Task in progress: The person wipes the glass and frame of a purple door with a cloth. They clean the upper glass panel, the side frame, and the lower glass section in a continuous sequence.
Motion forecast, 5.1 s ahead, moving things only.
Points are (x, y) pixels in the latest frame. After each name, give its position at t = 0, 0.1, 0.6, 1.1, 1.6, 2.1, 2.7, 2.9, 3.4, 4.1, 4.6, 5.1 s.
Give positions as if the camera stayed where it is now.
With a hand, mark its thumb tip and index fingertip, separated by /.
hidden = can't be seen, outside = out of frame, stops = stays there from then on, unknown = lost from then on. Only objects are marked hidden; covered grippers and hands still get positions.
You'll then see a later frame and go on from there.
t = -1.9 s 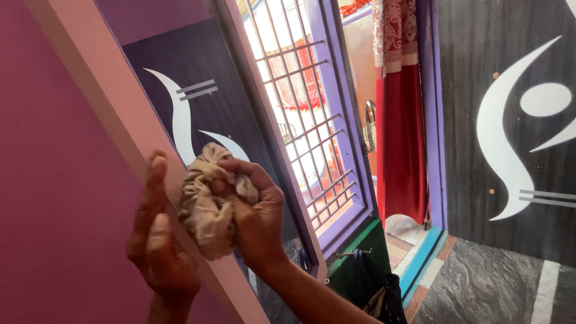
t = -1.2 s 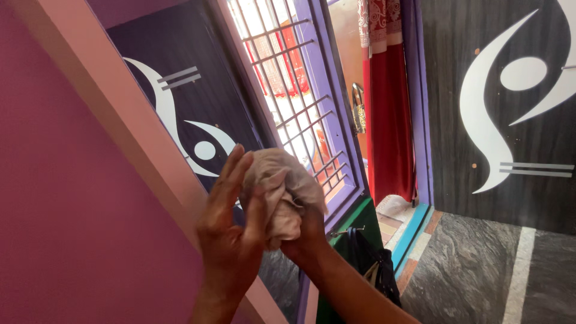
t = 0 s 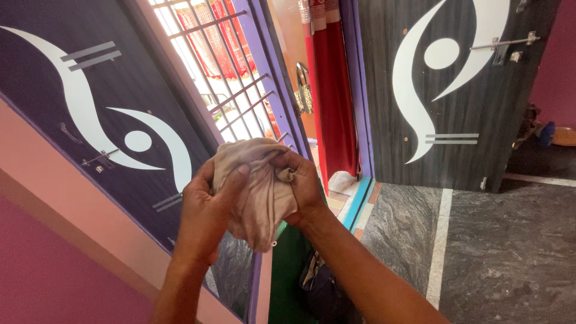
beige cleaning cloth: (255, 187) (259, 189) (243, 193) (286, 200) (281, 210) (284, 221) (267, 219) (265, 211) (249, 241) (244, 234) (258, 262) (246, 278)
left hand: (235, 169)/(232, 157) (241, 172)/(237, 163) (237, 176)/(217, 180) (223, 186)/(223, 175) (253, 193)/(264, 187) (267, 203)/(260, 189) (286, 228)/(265, 186) (273, 207)/(256, 182) (202, 180)/(202, 157) (205, 171)/(197, 138) (210, 177)/(191, 129) (225, 171)/(205, 132)
right hand: (278, 160)/(259, 152) (278, 159)/(257, 155) (251, 191)/(235, 180) (295, 178)/(281, 174) (296, 177)/(284, 180) (301, 184)/(289, 181) (293, 194)/(275, 190) (283, 207)/(270, 202) (261, 220)/(252, 221) (247, 220)/(247, 207) (254, 238)/(254, 230) (248, 259)/(249, 249)

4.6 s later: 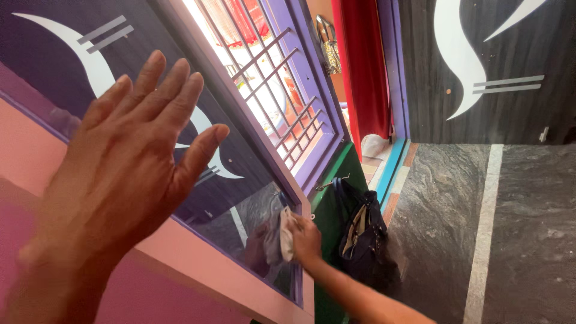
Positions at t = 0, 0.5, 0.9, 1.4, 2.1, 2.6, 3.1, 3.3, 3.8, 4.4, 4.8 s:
beige cleaning cloth: (287, 234) (275, 252) (282, 215) (277, 196) (267, 217) (287, 267) (293, 215) (294, 265) (290, 252) (291, 236) (267, 207)
left hand: (219, 142)/(190, 81) (237, 133)/(208, 85) (258, 132)/(232, 87) (273, 152)/(244, 107) (266, 167)/(259, 130) (276, 155)/(270, 125) (288, 160)/(280, 126) (295, 155)/(285, 119) (295, 155)/(275, 115) (290, 139)/(270, 115) (270, 128)/(252, 104)
right hand: (280, 209)/(280, 201) (276, 232)/(276, 221) (281, 193)/(284, 191) (282, 193)/(282, 192) (273, 208)/(270, 205) (288, 255)/(288, 250) (296, 201)/(299, 199) (300, 254)/(300, 247) (294, 237)/(292, 228) (295, 218)/(297, 214) (272, 200)/(269, 188)

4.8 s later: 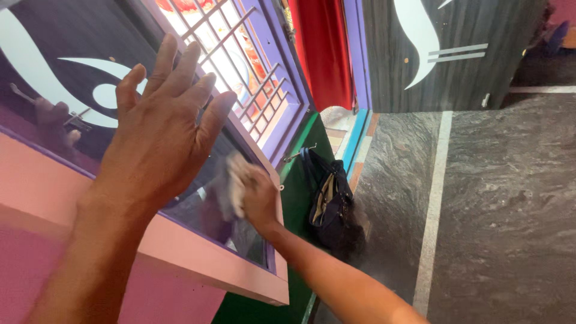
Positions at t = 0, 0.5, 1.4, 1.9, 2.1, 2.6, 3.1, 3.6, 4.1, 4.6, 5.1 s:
beige cleaning cloth: (237, 184) (179, 156) (205, 153) (244, 201) (122, 152) (78, 125) (126, 109) (227, 155) (223, 151) (189, 106) (113, 86)
left hand: (227, 102)/(207, 78) (144, 88)/(120, 53) (123, 53)/(108, 23) (119, 48)/(103, 27) (116, 45)/(98, 14) (100, 13)/(92, 4) (101, 32)/(103, 18) (113, 23)/(115, 8) (105, 9)/outside (112, 12)/outside outside
right hand: (241, 177)/(237, 165) (198, 150)/(186, 146) (212, 140)/(212, 136) (246, 183)/(249, 176) (160, 178)/(146, 167) (127, 138)/(111, 130) (137, 108)/(132, 104) (230, 136)/(231, 136) (226, 130)/(223, 130) (196, 100)/(186, 92) (121, 66)/(113, 58)

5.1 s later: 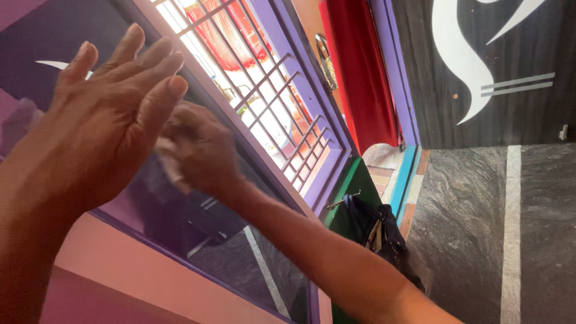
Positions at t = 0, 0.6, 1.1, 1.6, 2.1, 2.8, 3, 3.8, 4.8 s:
beige cleaning cloth: (171, 157) (124, 201) (103, 86) (115, 44) (56, 24) outside outside outside outside
left hand: (170, 93)/(172, 63) (57, 15)/outside outside outside outside outside outside outside unknown
right hand: (179, 139)/(172, 132) (155, 203)/(148, 196) (107, 80)/(110, 85) outside outside outside outside outside outside

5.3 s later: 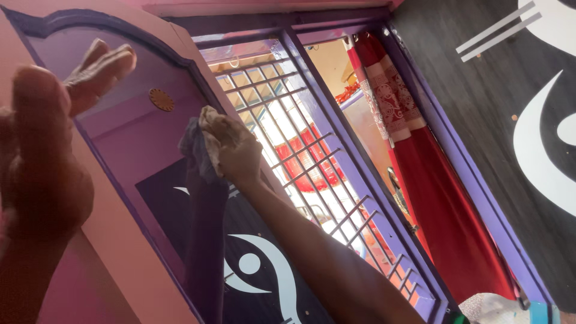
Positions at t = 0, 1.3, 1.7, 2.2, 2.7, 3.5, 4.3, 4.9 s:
beige cleaning cloth: (212, 138) (155, 131) (124, 139) (102, 162) (83, 176) (166, 250) outside (51, 54)
left hand: (35, 86)/(94, 112) (78, 42)/(141, 75) (83, 44)/(139, 76) (130, 131)/(123, 45) (75, 60)/(130, 86) (48, 64)/(93, 58) outside/(46, 19) outside
right hand: (206, 123)/(201, 107) (174, 135)/(163, 120) (157, 146)/(149, 126) (148, 163)/(135, 154) (75, 155)/(76, 129) (190, 242)/(176, 232) (19, 65)/(26, 65) (42, 30)/(38, 11)

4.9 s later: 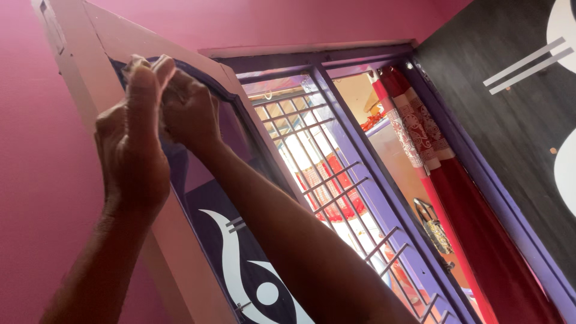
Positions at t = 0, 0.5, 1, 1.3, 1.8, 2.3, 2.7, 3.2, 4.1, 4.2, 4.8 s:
beige cleaning cloth: (165, 103) (198, 166) (211, 220) (163, 93) (132, 132) (183, 141) (233, 115) (251, 148) (271, 203) (277, 219) (266, 170)
left hand: (135, 82)/(169, 68) (61, 81)/(94, 47) (80, 73)/(159, 59) (90, 77)/(168, 60) (163, 68)/(196, 77) (161, 56)/(188, 63) (211, 67)/(213, 107) (247, 91)/(234, 138) (277, 111)/(273, 121) (278, 110)/(272, 128) (261, 99)/(252, 98)
right hand: (164, 88)/(161, 75) (214, 169)/(209, 156) (228, 212)/(213, 194) (176, 86)/(169, 69) (168, 158)/(170, 145) (191, 132)/(182, 114) (224, 105)/(232, 89) (253, 131)/(248, 127) (284, 191)/(273, 183) (283, 207)/(277, 194) (265, 156)/(249, 150)

